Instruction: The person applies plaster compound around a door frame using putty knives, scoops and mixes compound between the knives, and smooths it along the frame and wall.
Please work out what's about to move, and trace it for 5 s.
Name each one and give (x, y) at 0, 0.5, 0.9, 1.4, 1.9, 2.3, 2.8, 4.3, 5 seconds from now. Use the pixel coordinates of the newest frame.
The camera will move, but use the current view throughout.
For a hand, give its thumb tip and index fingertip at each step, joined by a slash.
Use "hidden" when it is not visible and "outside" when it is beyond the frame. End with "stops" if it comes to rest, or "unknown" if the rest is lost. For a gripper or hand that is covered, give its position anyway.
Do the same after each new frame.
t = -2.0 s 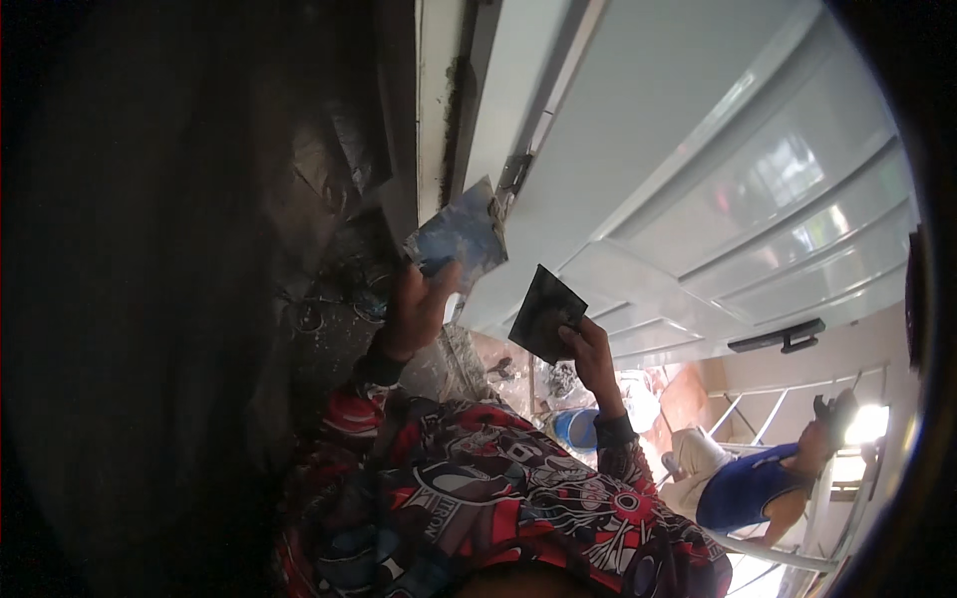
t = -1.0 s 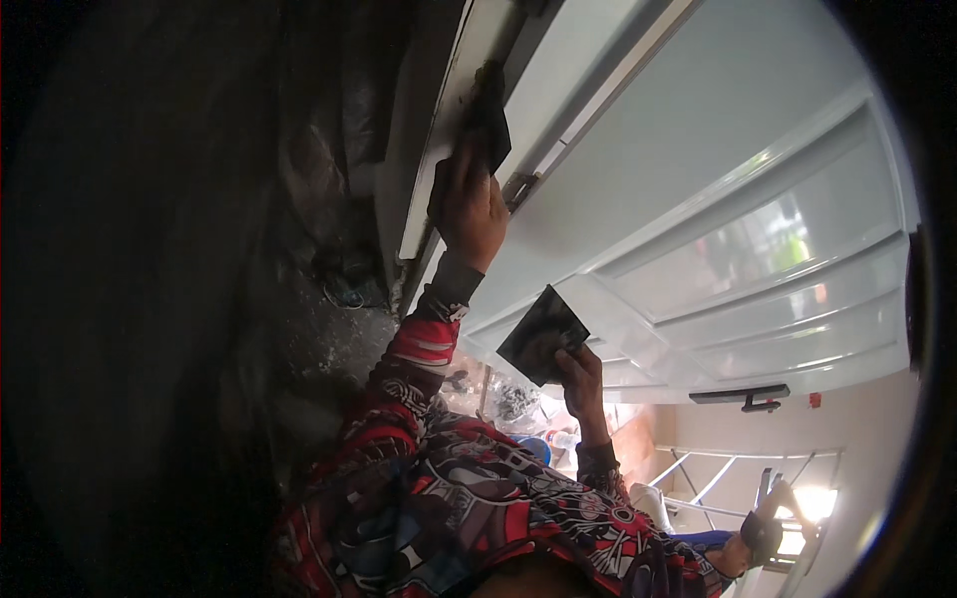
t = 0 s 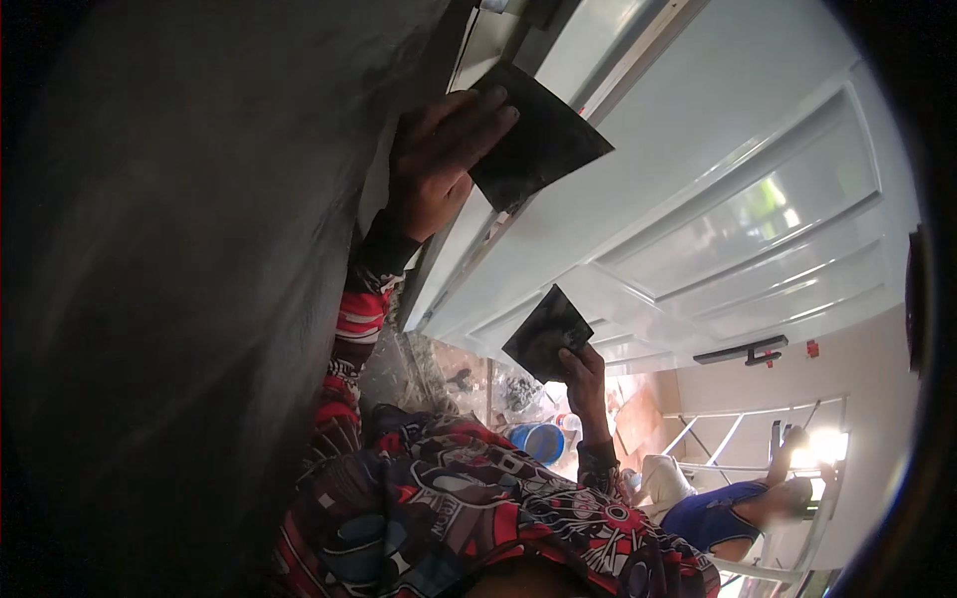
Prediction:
blue steel putty knife: (532, 135) (495, 189) (474, 228) (458, 252) (430, 318) (453, 274) (485, 295) (490, 325) (481, 157)
dark steel putty knife: (547, 335) (546, 339) (543, 337) (546, 337) (546, 339) (521, 335) (536, 331) (535, 313) (545, 332)
left hand: (464, 140)/(511, 115) (461, 194)/(485, 164) (446, 229)/(467, 202) (428, 256)/(456, 233) (408, 325)/(422, 305) (450, 299)/(452, 302) (479, 314)/(485, 307) (487, 325)/(486, 309) (480, 191)/(463, 174)
right hand: (564, 351)/(554, 338) (561, 358)/(553, 344) (558, 355)/(553, 343) (560, 354)/(553, 341) (561, 354)/(554, 341) (543, 350)/(532, 338) (552, 351)/(545, 336) (547, 329)/(537, 319) (565, 339)/(552, 332)

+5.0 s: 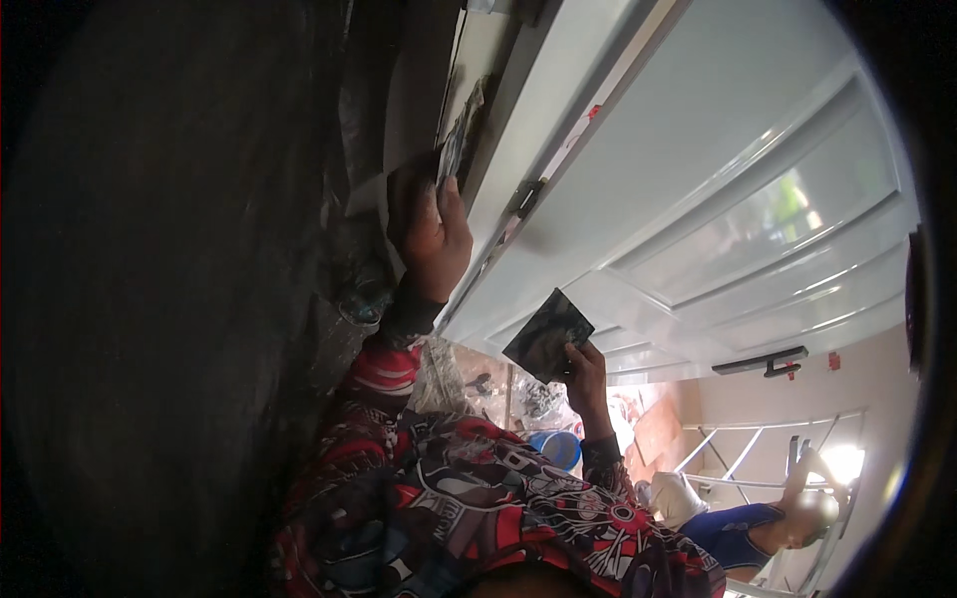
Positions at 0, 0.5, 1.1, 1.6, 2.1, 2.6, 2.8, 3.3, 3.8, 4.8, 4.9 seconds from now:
blue steel putty knife: (459, 142) (467, 116) (425, 206) (447, 325) (458, 378) (466, 396) (456, 371) (452, 365) (504, 353) (493, 366) (491, 352)
dark steel putty knife: (549, 336) (558, 336) (553, 333) (583, 431) (589, 465) (534, 467) (486, 433) (504, 426) (490, 500) (485, 520) (478, 520)
left hand: (458, 179)/(441, 161) (468, 165)/(465, 122) (411, 238)/(406, 217) (419, 406)/(415, 402) (451, 380)/(449, 374) (468, 389)/(463, 385) (456, 369)/(460, 360) (447, 358)/(457, 353) (503, 347)/(507, 346) (488, 364)/(492, 371) (487, 353)/(491, 360)
right hand: (570, 345)/(557, 336) (580, 345)/(568, 336) (574, 339)/(562, 334) (588, 433)/(588, 430) (596, 469)/(593, 468) (536, 475)/(532, 473) (486, 444)/(490, 445) (504, 434)/(502, 432) (499, 505)/(505, 512) (488, 525)/(494, 531) (485, 526)/(490, 531)

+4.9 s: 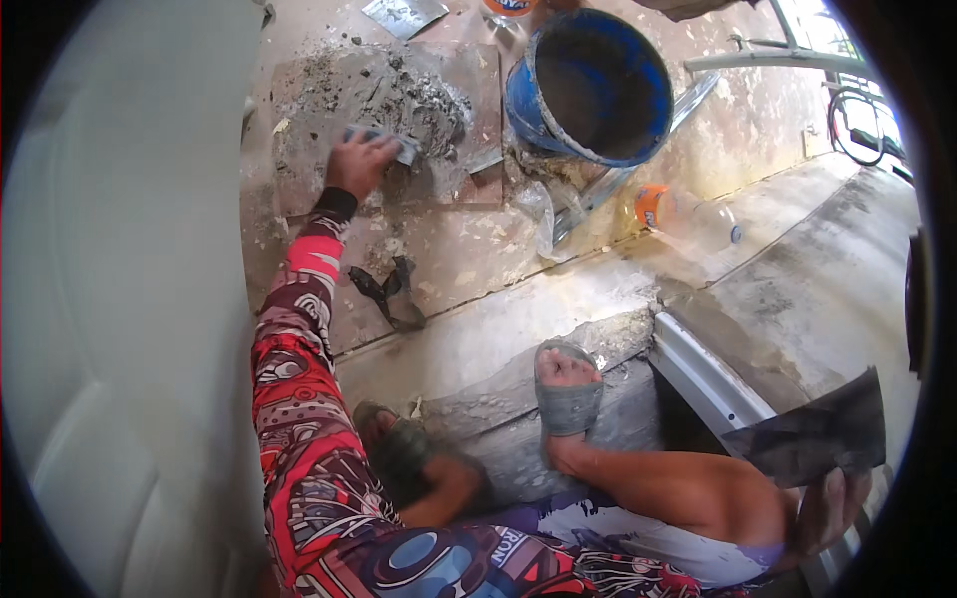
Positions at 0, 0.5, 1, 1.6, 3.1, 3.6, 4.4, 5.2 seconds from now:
blue steel putty knife: (383, 145) (399, 169) (396, 154) (351, 196) (465, 241) (413, 185) (448, 229) (432, 175)
dark steel putty knife: (810, 431) (820, 433) (816, 422) (804, 416) (516, 147) (554, 168) (500, 195) (530, 199)
left hand: (385, 156)/(401, 144) (391, 165)/(392, 168) (395, 173)/(407, 147) (343, 196)/(343, 194) (416, 295)/(463, 253) (359, 212)/(384, 165) (425, 235)/(423, 222) (409, 238)/(415, 197)
right hand: (833, 462)/(839, 434) (842, 463)/(847, 437) (844, 460)/(849, 436) (835, 445)/(839, 423) (546, 207)/(513, 180) (611, 188)/(588, 161) (553, 224)/(529, 164) (579, 214)/(555, 201)

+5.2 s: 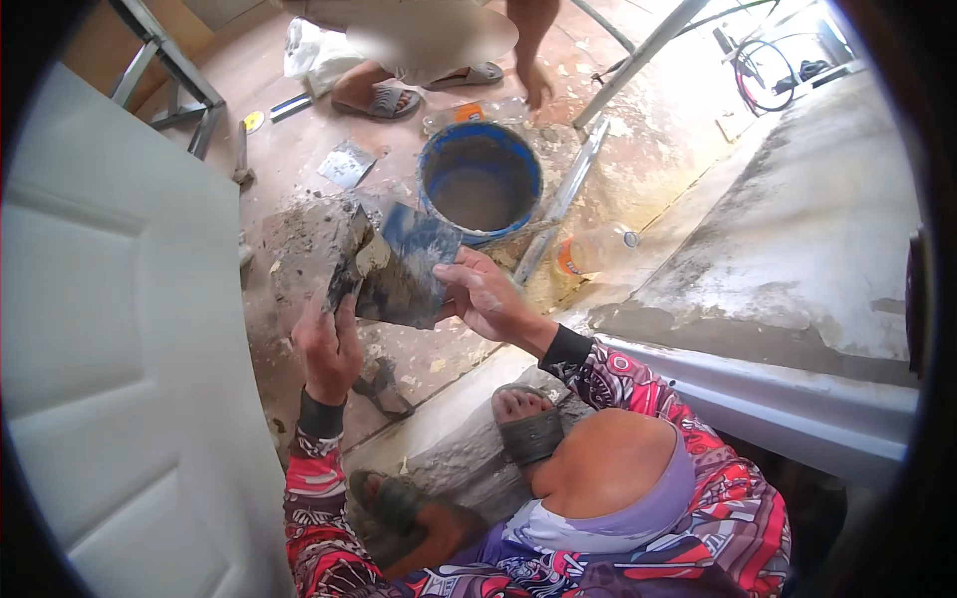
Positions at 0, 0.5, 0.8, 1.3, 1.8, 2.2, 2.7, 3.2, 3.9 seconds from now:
blue steel putty knife: (348, 266) (379, 277) (380, 285) (311, 245) (383, 287) (363, 286) (364, 265) (340, 244) (377, 249)
dark steel putty knife: (407, 266) (432, 242) (425, 239) (418, 250) (431, 214) (436, 199) (402, 245) (404, 242) (423, 222)
left hand: (344, 305)/(341, 279) (365, 321)/(364, 272) (348, 314)/(350, 279) (315, 285)/(319, 285) (360, 326)/(363, 315) (350, 305)/(356, 311) (347, 282)/(347, 279) (322, 271)/(324, 247) (346, 287)/(359, 241)
right hand: (439, 266)/(425, 264) (457, 245)/(442, 239) (458, 236)/(442, 228) (448, 246)/(438, 244) (456, 217)/(446, 214) (459, 205)/(450, 203) (444, 268)/(418, 240) (439, 241)/(429, 243) (451, 230)/(439, 227)

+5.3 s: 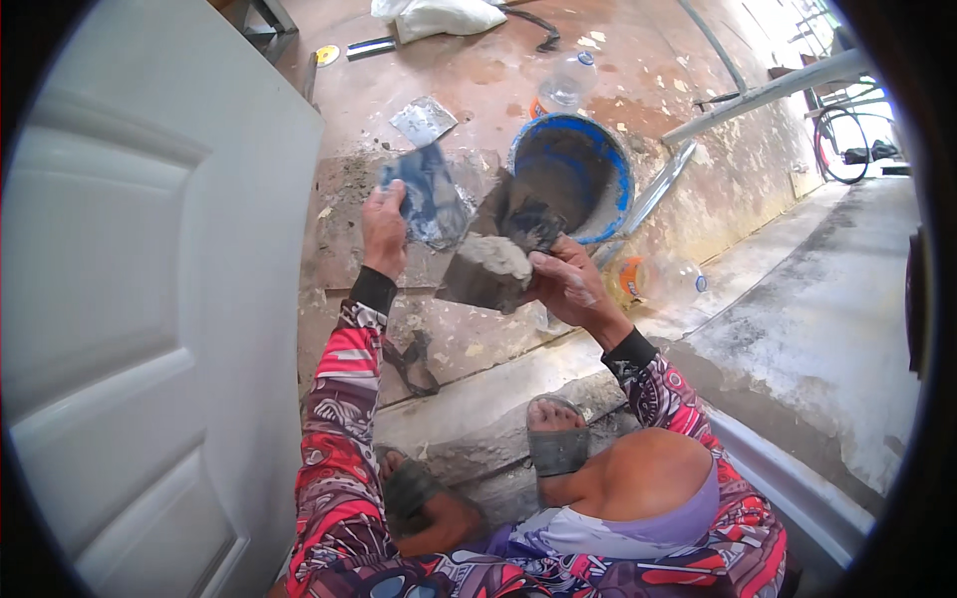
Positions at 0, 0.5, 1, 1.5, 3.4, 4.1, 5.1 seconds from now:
blue steel putty knife: (426, 194) (453, 228) (374, 273) (355, 491) hidden hidden hidden
dark steel putty knife: (501, 247) (503, 218) (514, 180) hidden hidden hidden hidden
left hand: (403, 178)/(414, 187) (436, 260)/(430, 269) (360, 271)/(366, 252) (345, 511)/(328, 450) unknown
right hand: (534, 252)/(512, 233) (535, 226)/(526, 219) (552, 192)/(540, 173) unknown

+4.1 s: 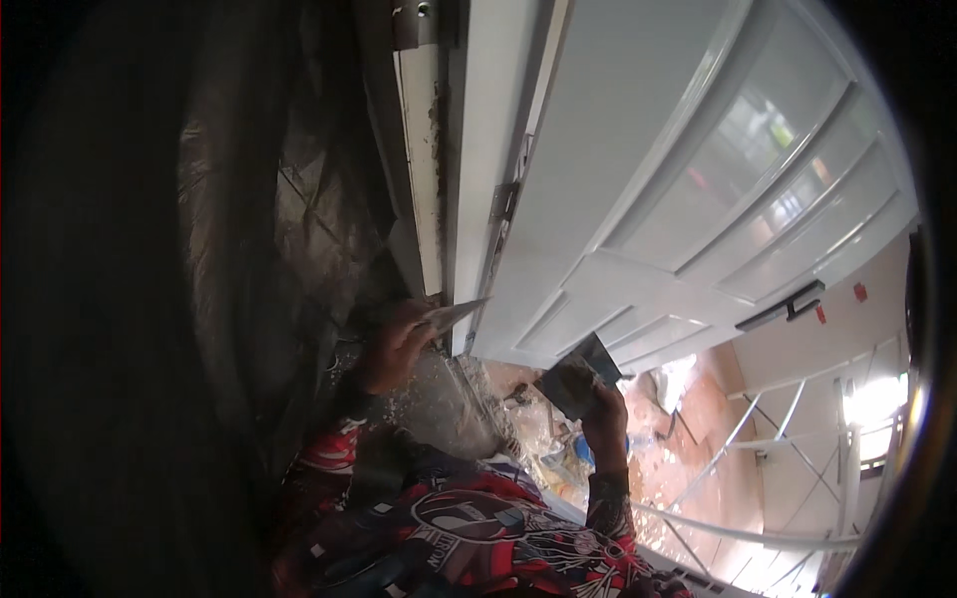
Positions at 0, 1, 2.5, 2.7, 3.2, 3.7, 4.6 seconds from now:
blue steel putty knife: (453, 314) (434, 366) (312, 225) (313, 174) (346, 162) (367, 176) (490, 292)
dark steel putty knife: (579, 375) (488, 338) (518, 348) (518, 342) (546, 345) (576, 354) (605, 363)
left hand: (430, 328)/(432, 313) (397, 379)/(427, 359) (315, 259)/(313, 237) (326, 220)/(305, 198) (368, 204)/(336, 163) (375, 202)/(371, 178) (470, 279)/(471, 264)
right hand: (589, 390)/(580, 378) (502, 349)/(491, 346) (540, 362)/(530, 342) (530, 361)/(526, 342) (569, 358)/(555, 344) (602, 363)/(590, 346) (612, 381)/(603, 370)

